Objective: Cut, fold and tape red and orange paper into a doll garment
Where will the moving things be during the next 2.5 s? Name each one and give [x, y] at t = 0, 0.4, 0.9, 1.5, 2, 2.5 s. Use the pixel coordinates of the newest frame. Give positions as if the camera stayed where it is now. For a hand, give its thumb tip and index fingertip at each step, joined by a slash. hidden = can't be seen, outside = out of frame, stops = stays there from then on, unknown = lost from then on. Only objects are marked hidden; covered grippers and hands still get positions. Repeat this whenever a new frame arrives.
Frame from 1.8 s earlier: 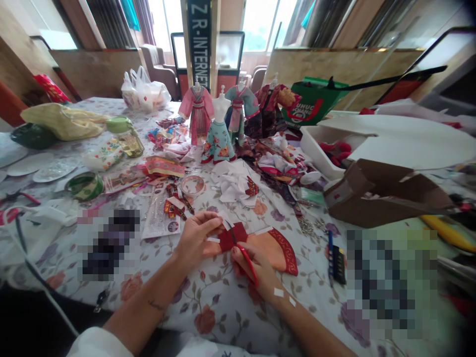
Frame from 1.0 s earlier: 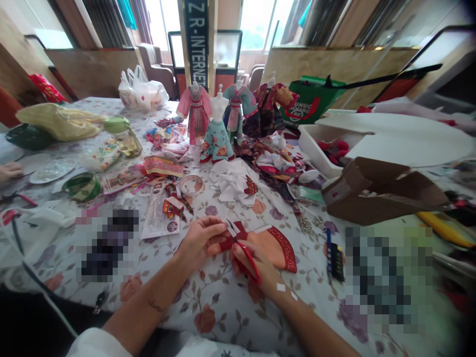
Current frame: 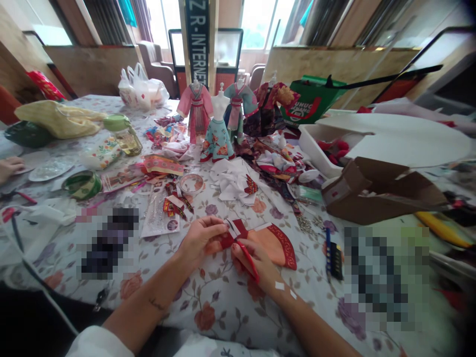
red-handled scissors: [244, 253] [243, 252] [243, 250] [245, 243] [241, 247] [292, 219]
left hand: [229, 226]/[224, 225] [230, 226]/[224, 224] [229, 225]/[224, 223] [212, 209]/[207, 206] [226, 221]/[218, 201] [221, 215]/[204, 192]
right hand: [230, 244]/[239, 262] [229, 245]/[239, 261] [228, 244]/[239, 260] [238, 240]/[250, 251] [237, 249]/[244, 252] [286, 220]/[288, 216]

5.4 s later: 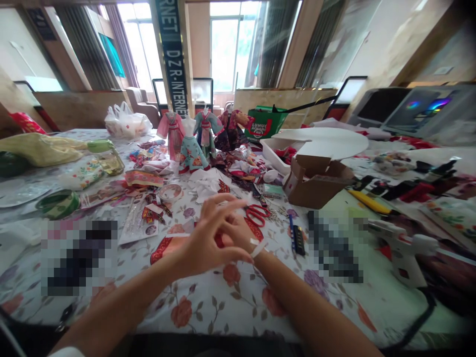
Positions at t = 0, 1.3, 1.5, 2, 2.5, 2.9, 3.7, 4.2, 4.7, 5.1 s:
red and orange paper garment: [212, 244] [212, 244] [212, 244] [211, 233] [212, 230] [212, 235] [213, 247] [215, 247] [214, 245] [220, 246]
white tape strip: [259, 249] [281, 273] [287, 256] hidden hidden hidden hidden hidden hidden [281, 262]
left hand: [246, 246]/[245, 208] [202, 221]/[209, 208] [185, 208]/[186, 197] [196, 222]/[194, 222] [203, 219]/[199, 218] [205, 220]/[201, 218] [191, 244]/[205, 222] [203, 219]/[207, 212] [210, 236]/[208, 235] [218, 246]/[213, 236]
right hand: [221, 214]/[217, 215] [241, 216]/[240, 220] [246, 210]/[252, 191] [235, 230]/[231, 199] [230, 231]/[234, 195] [224, 233]/[226, 197] [238, 244]/[224, 210] [237, 246]/[222, 210] [236, 232]/[229, 200] [240, 218]/[248, 187]

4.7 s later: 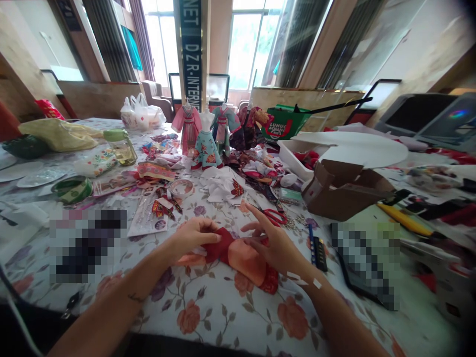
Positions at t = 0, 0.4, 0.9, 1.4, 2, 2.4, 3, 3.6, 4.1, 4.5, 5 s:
white tape strip: hidden [308, 281] [310, 278] [311, 276] [295, 279] [291, 282] [289, 282] [288, 283] [287, 283] [286, 290] [286, 297]
white tape strip: hidden hidden [256, 193] [246, 219] [230, 231] stops
left hand: [223, 239]/[220, 238] [232, 253]/[227, 241] [235, 243]/[229, 237] [232, 245]/[233, 228] [229, 236]/[235, 216] [227, 247]/[239, 219] [224, 250]/[238, 219] [226, 248]/[239, 220] [229, 238]/[238, 219] stops
right hand: [251, 238]/[246, 203] [258, 224]/[270, 191] [252, 225]/[252, 201] [258, 220]/[256, 220] [242, 231]/[241, 231] [239, 233]/[238, 235] [238, 233]/[237, 234] stops

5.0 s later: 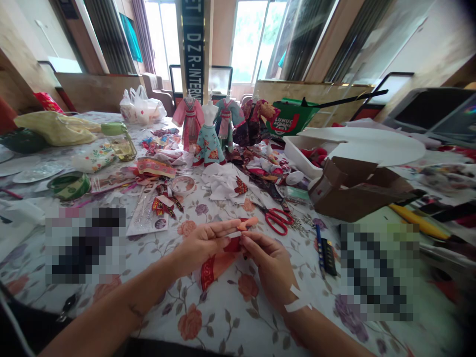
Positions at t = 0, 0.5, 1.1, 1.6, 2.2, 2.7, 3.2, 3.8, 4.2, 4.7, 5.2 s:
red and orange paper garment: [224, 253] [225, 252] [224, 252] [224, 252] [225, 251] [227, 240] [225, 235] [225, 221] [226, 219] [220, 237] [219, 237]
white tape strip: [296, 306] [293, 314] [296, 319] [299, 303] [300, 303] [292, 281] [282, 265] [269, 266] [257, 266] [228, 217] [230, 218]
white tape strip: [234, 234] [233, 232] [232, 231] [231, 232] [231, 230] [225, 220] hidden hidden hidden hidden hidden
left hand: [234, 242]/[244, 222] [234, 239]/[244, 220] [233, 237]/[243, 219] [232, 238]/[242, 219] [231, 237]/[239, 218] [226, 225]/[230, 209] [220, 221]/[221, 211] [242, 267]/[251, 272] [240, 262]/[247, 271] [220, 218]/[219, 221] [221, 219]/[221, 215]
right hand: [242, 237]/[239, 234] [243, 239]/[237, 232] [246, 240]/[241, 224] [246, 232]/[238, 228] [248, 231]/[239, 226] [262, 219]/[259, 207] [250, 220]/[244, 207] [247, 219]/[240, 200] [247, 216]/[241, 204] [245, 213]/[240, 213] [242, 216]/[241, 221]

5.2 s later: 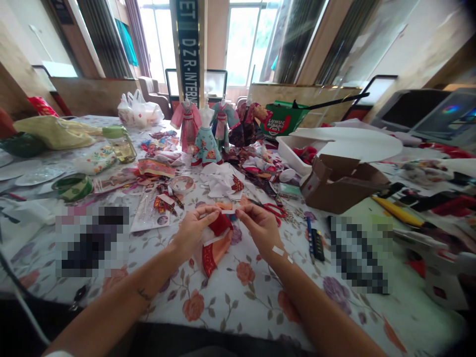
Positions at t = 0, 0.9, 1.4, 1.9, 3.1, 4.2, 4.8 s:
red and orange paper garment: [219, 228] [215, 223] [222, 226] [222, 228] [232, 257] [224, 256] [229, 241]
white tape strip: [228, 211] [213, 204] hidden hidden hidden hidden hidden
left hand: [220, 212]/[220, 209] [212, 205]/[207, 202] [213, 201]/[213, 200] [229, 225]/[227, 216] [227, 257]/[233, 261] [219, 242]/[230, 232] [212, 215]/[207, 216]
right hand: [239, 208]/[238, 213] [226, 225]/[231, 190] [237, 212]/[244, 193] [234, 216]/[242, 193] [233, 239]/[231, 196] [230, 236]/[228, 198] [238, 214]/[250, 188]

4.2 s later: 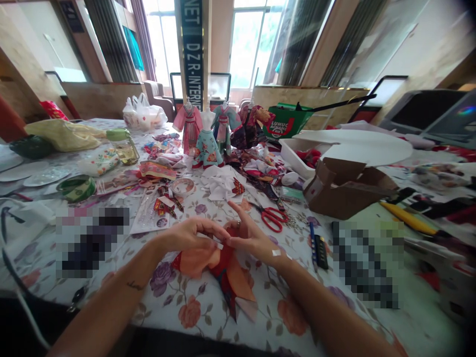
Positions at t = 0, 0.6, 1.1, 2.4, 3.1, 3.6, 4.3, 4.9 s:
red and orange paper garment: [222, 262] [227, 246] [224, 248] [221, 249] [219, 247] [217, 249] [216, 248] [220, 251]
white tape strip: hidden hidden hidden hidden [242, 207] [222, 241] [222, 237] [227, 234]
left hand: [217, 246]/[228, 237] [211, 219]/[206, 219] [219, 224]/[219, 218] [224, 227]/[225, 228] [221, 228]/[216, 229] [222, 230]/[220, 229] [214, 218]/[211, 203] [225, 233]/[223, 233]
right hand: [228, 240]/[227, 201] [237, 219]/[249, 191] [231, 227]/[242, 196] [230, 226]/[240, 201] [249, 208]/[249, 210] [232, 234]/[231, 241] [234, 235]/[230, 236] [233, 237]/[229, 235]

